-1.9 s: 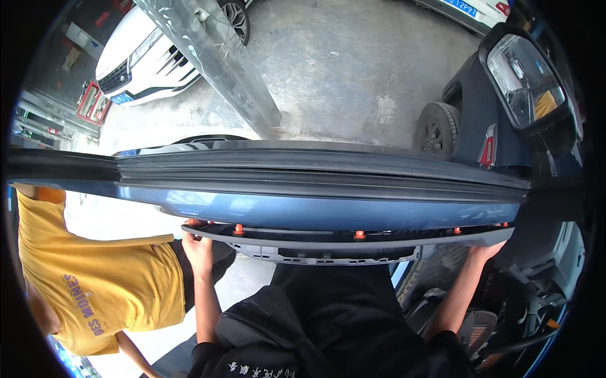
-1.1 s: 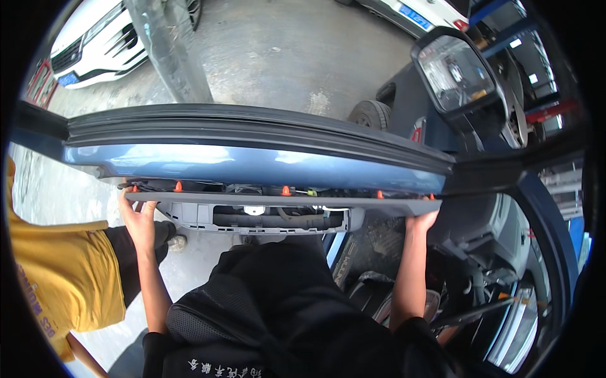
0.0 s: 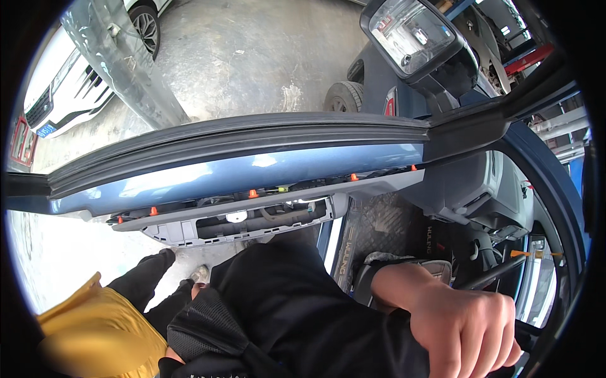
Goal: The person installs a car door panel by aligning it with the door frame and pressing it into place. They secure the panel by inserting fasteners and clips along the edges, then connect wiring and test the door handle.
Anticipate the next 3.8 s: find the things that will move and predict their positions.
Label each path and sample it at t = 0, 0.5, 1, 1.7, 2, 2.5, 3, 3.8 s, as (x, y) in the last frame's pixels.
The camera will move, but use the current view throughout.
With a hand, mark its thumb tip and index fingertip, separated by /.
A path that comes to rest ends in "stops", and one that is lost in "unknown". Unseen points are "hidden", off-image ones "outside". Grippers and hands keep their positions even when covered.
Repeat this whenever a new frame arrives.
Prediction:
left hand: (202, 280)/(198, 280) (171, 252)/(173, 254) (218, 229)/(218, 206) (226, 219)/(224, 201) stops
right hand: (526, 350)/(480, 344) (311, 214)/(307, 223) (311, 194)/(302, 199) (292, 202)/(288, 203) (307, 199)/(288, 205) (317, 194)/(292, 210) stops

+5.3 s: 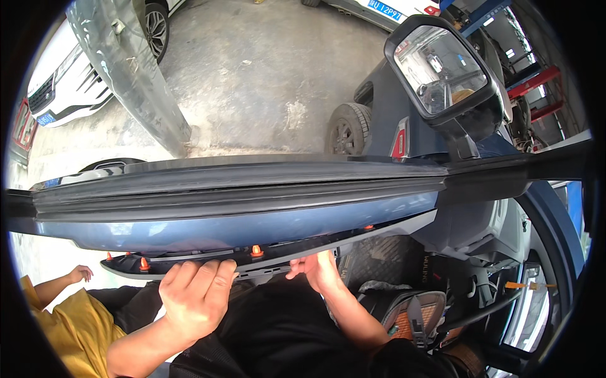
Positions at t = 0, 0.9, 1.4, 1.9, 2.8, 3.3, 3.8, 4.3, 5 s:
gray car door trim panel with orange clips: (265, 266) (267, 257) (264, 261) (276, 258) (266, 258) (268, 250) (265, 253) (275, 264) (275, 264)
right hand: (324, 241)/(296, 251) (320, 239)/(292, 253) (346, 230)/(317, 245) (342, 239)/(330, 250) (402, 216)/(405, 210) (407, 210)/(409, 202) (428, 211)/(413, 210) (418, 218)/(422, 222) (425, 213)/(425, 218)

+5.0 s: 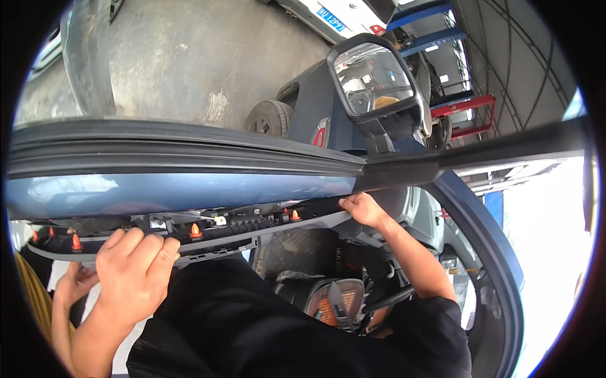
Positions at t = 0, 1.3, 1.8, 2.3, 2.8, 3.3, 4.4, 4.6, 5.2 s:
gray car door trim panel with orange clips: (206, 246) (213, 253) (180, 253) (204, 249) (201, 247) (201, 249) (203, 249) stops
left hand: (173, 260)/(170, 244) (174, 264)/(175, 251) (181, 265)/(182, 254) (174, 261)/(173, 250) (179, 263)/(178, 248) (176, 260)/(176, 251) (180, 262)/(177, 246) stops
right hand: (343, 203)/(342, 208) (343, 218)/(353, 221) (339, 215)/(340, 215) (335, 197)/(337, 205) (287, 221)/(293, 222) (288, 222)/(290, 220) (289, 221)/(292, 223) (294, 221)/(293, 223) (295, 220)/(299, 223)

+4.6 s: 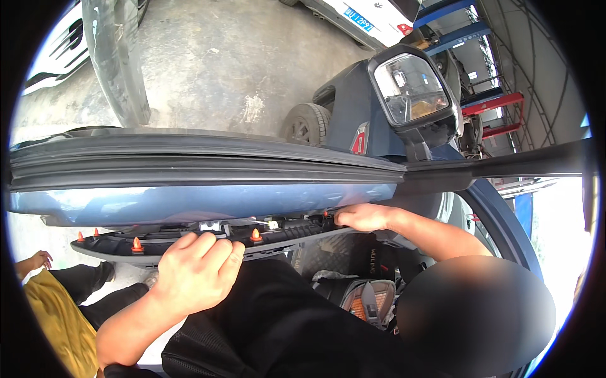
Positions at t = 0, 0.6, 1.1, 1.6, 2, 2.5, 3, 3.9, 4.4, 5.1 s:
left hand: (236, 261)/(236, 245) (236, 262)/(237, 246) (233, 261)/(232, 247) (231, 250)/(227, 254) (233, 250)/(231, 247) (234, 252)/(234, 248) (229, 256)/(229, 246) (334, 280)/(339, 300) (335, 296)/(321, 323) (351, 315)/(323, 327)
right hand: (338, 222)/(336, 224) (338, 221)/(341, 224) (344, 215)/(346, 213) (369, 218)/(370, 229) (301, 233)/(285, 221) (312, 262)/(302, 261) (320, 245)/(327, 222) (321, 245)/(334, 235) (320, 245)/(335, 235) (319, 247)/(330, 232)

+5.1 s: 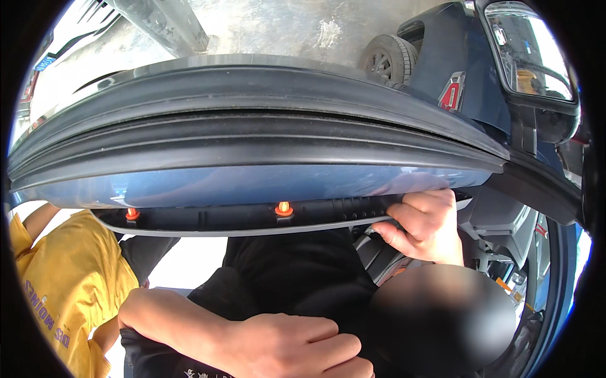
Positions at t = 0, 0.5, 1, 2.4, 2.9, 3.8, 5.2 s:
gray car door trim panel with orange clips: (283, 222) (285, 221) (285, 222) hidden (282, 236) (251, 160) (271, 133)
left hand: (369, 359)/(328, 368) (363, 368)/outside (374, 371)/outside (305, 240)/(302, 228) (315, 227)/(311, 238) (327, 189)/(325, 193) (305, 230)/(308, 209)
right hand: (376, 231)/(397, 214) (376, 230)/(397, 215) (375, 229)/(396, 215) (383, 231)/(401, 222) (380, 227)/(396, 215) (393, 198)/(410, 191) (408, 175)/(424, 169)

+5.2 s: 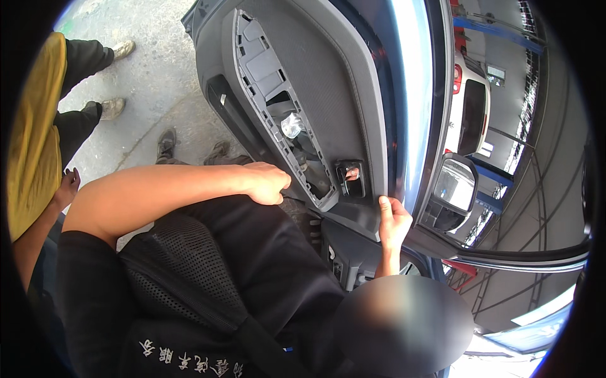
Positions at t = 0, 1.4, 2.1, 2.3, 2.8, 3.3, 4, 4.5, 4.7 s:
gray car door trim panel with orange clips: (308, 118) (345, 166) (350, 178) (343, 178) (345, 176) (358, 171) (352, 175) (351, 176) (354, 170)
left hand: (279, 199)/(283, 186) (353, 150)/(362, 144) (359, 157)/(337, 143) (356, 161)/(331, 145) (352, 154)/(327, 141) (360, 148)/(361, 150) (351, 162)/(336, 149) (356, 153)/(329, 137) (336, 152)/(349, 136)
right hand: (381, 197)/(384, 201) (369, 206)/(374, 208) (365, 215)/(375, 214) (365, 212)/(376, 215) (365, 212)/(375, 217) (365, 219)/(381, 225) (366, 216)/(380, 223) (369, 211)/(381, 218) (369, 211)/(380, 218)

